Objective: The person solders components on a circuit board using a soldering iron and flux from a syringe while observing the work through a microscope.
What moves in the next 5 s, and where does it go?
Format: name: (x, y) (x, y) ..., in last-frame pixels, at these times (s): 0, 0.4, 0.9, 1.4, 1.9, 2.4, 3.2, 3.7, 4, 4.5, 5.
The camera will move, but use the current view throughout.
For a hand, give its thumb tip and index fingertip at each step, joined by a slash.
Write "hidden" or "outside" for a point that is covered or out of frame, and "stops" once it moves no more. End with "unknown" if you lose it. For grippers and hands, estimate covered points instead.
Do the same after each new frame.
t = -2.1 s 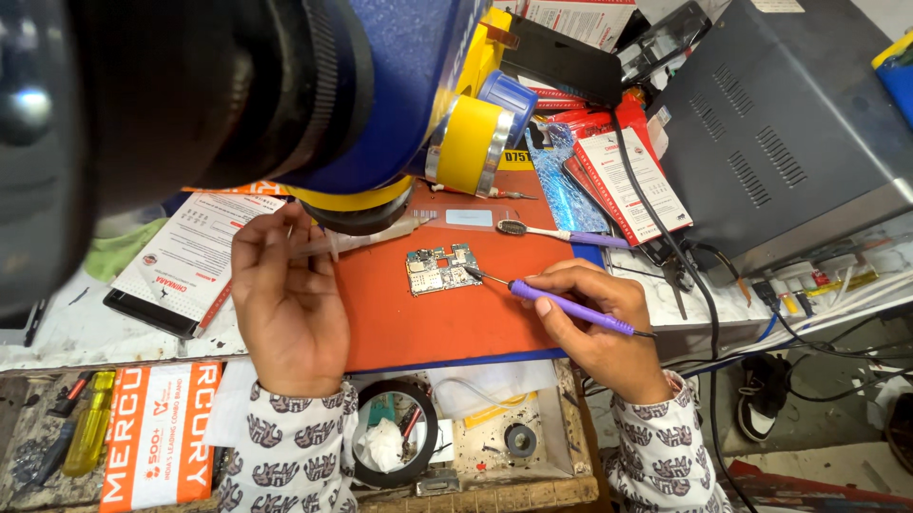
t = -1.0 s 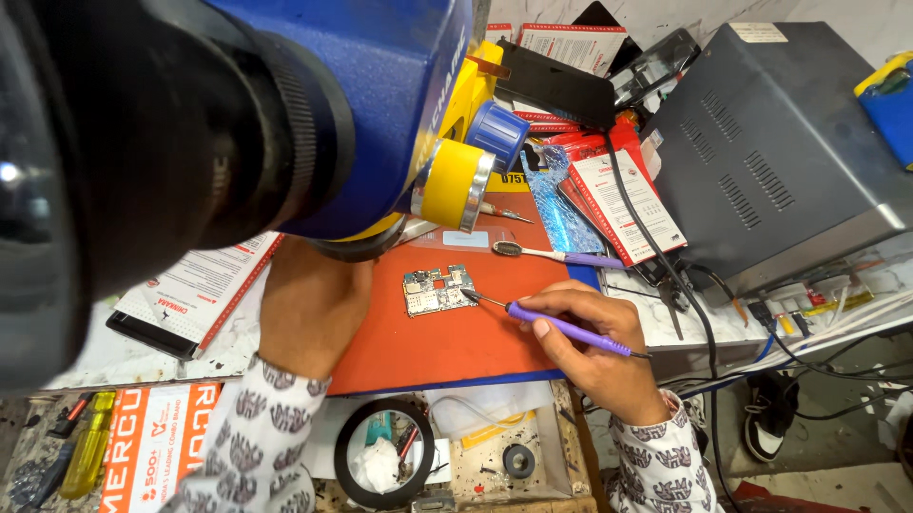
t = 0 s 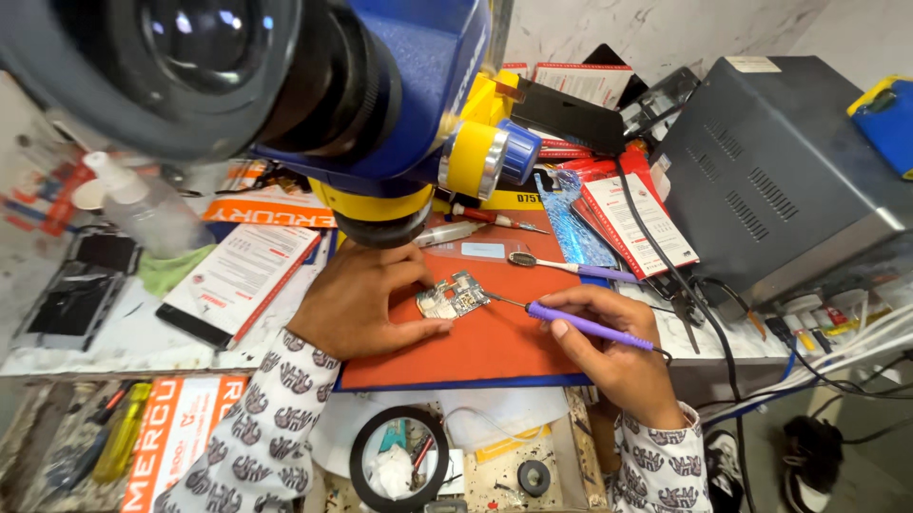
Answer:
small phone circuit board: (452, 298) (456, 305) (463, 302) (467, 310) stops
left hand: (439, 335)/(419, 292) (448, 331)/(404, 306) (454, 331)/(432, 300) (450, 349)/(445, 320) (453, 353)/(450, 317) stops

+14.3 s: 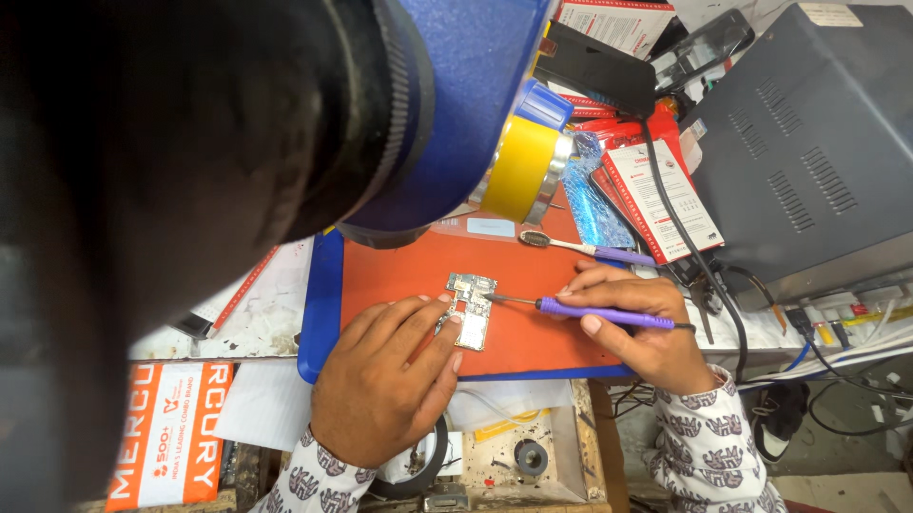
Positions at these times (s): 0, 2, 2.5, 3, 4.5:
purple-handled soldering iron: (588, 312) hidden hidden hidden (514, 292)
small phone circuit board: (468, 311) hidden hidden hidden (403, 295)

